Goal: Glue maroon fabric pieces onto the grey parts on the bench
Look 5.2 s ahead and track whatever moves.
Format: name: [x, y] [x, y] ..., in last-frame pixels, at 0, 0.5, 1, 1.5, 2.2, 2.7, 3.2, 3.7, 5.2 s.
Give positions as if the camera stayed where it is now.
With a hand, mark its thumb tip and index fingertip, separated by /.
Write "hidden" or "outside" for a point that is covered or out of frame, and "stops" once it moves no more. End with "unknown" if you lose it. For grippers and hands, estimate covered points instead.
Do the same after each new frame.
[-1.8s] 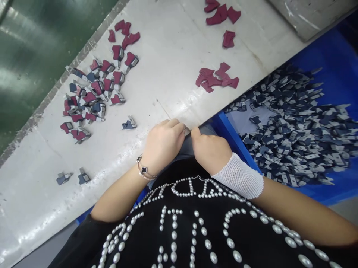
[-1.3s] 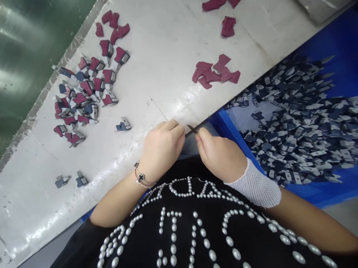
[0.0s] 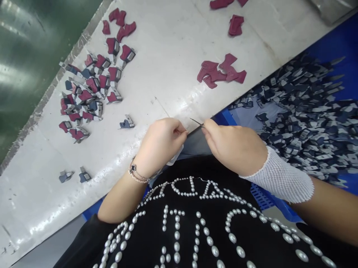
small metal blade: [197, 123] [196, 124] [193, 129] [193, 127] [191, 132] [204, 120] [201, 130] [196, 137] [195, 126]
clear plastic glue bottle: [175, 156] hidden hidden hidden hidden hidden [188, 160] [178, 158] hidden
left hand: [184, 132]/[183, 139] [188, 128]/[189, 133] [188, 128]/[190, 130] [184, 132]/[185, 136] [184, 131]/[185, 134] [188, 137]/[189, 136] [189, 158]/[196, 150] [184, 138]/[187, 139] [182, 132]/[182, 123]
right hand: [206, 132]/[212, 134] [205, 133]/[210, 138] [207, 137]/[207, 139] [211, 137]/[206, 135] [207, 142]/[205, 145] [211, 135]/[218, 143] [211, 143]/[222, 159] [205, 145]/[211, 154] [205, 135]/[207, 137]

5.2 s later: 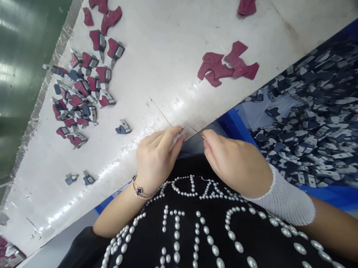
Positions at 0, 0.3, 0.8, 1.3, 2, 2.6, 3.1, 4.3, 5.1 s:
small metal blade: [196, 131] [193, 132] [189, 135] [188, 136] [182, 143] [180, 143] [179, 144] hidden [177, 140]
left hand: [181, 140]/[181, 129] [181, 135]/[182, 129] [183, 138]/[184, 139] [183, 140]/[184, 142] [171, 145]/[173, 148] [171, 147]/[173, 149] [171, 147]/[173, 149] [170, 148]/[174, 149] [150, 152]/[154, 151]
right hand: [207, 142]/[209, 142] [208, 145]/[206, 144] [204, 147]/[204, 147] [207, 146]/[203, 142] [196, 155]/[198, 158] [197, 155]/[195, 154] [195, 157]/[190, 147] [190, 155]/[191, 155] [184, 154]/[189, 151]

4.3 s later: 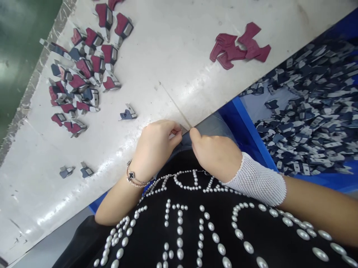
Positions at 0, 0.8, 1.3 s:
left hand: [179, 132]/[182, 133] [159, 136]/[162, 136] [16, 115]/[50, 105]

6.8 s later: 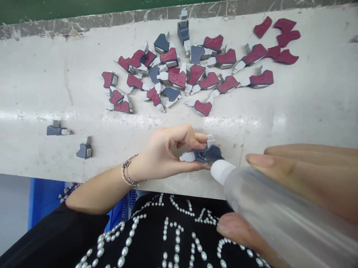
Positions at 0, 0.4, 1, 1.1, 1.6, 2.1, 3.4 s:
left hand: [210, 170]/[197, 157] [208, 161]/[202, 150] unknown

